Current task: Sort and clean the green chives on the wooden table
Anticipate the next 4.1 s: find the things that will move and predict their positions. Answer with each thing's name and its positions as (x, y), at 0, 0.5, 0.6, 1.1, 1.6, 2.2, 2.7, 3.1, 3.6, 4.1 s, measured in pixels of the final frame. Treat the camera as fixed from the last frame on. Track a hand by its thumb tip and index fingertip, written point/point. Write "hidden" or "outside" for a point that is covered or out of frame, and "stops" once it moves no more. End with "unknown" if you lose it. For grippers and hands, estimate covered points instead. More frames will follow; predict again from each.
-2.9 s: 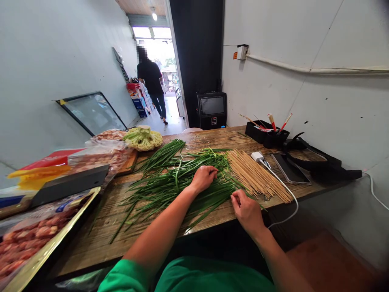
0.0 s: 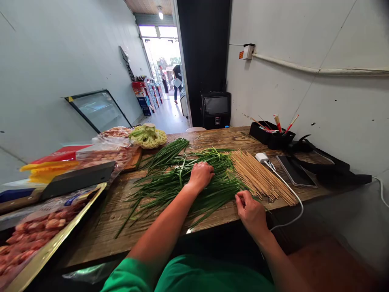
green chive stalks: (213, 173) (216, 171) (215, 172) (218, 173) (220, 172) (221, 172) (221, 173) (221, 173) (221, 173) (225, 178)
left hand: (213, 173)/(213, 173) (214, 174)/(216, 173) (214, 174)/(215, 173) (219, 174)/(217, 174) (218, 173)/(224, 169) (221, 172)/(224, 171) (220, 172)/(225, 171) (220, 172)/(225, 171) (220, 172)/(224, 171) (223, 179)/(229, 177)

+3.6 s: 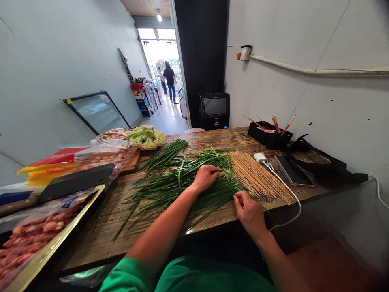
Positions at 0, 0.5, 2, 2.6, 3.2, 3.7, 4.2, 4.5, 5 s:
green chive stalks: (219, 174) (223, 179) (220, 174) (220, 174) (220, 174) (220, 173) (220, 173) (220, 173) (224, 182)
left hand: (218, 172)/(223, 171) (222, 179)/(227, 178) (218, 173)/(223, 172) (218, 173)/(223, 172) (218, 173)/(223, 172) (218, 173)/(223, 172) (218, 173)/(223, 171) (218, 173)/(223, 172) (222, 183)/(228, 182)

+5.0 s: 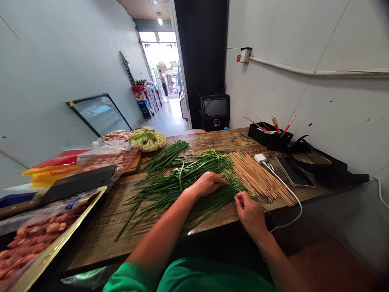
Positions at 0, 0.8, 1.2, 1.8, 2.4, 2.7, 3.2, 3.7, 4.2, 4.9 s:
green chive stalks: (224, 183) (218, 176) (220, 174) (220, 174) (221, 174) (221, 174) (218, 172) (215, 175) (220, 174) (219, 174)
left hand: (222, 184)/(229, 183) (219, 177)/(219, 177) (219, 173)/(223, 173) (220, 173)/(223, 173) (221, 174)/(224, 173) (221, 173)/(224, 172) (220, 174)/(222, 175) (215, 176)/(217, 177) (220, 173)/(224, 173) (220, 174)/(222, 173)

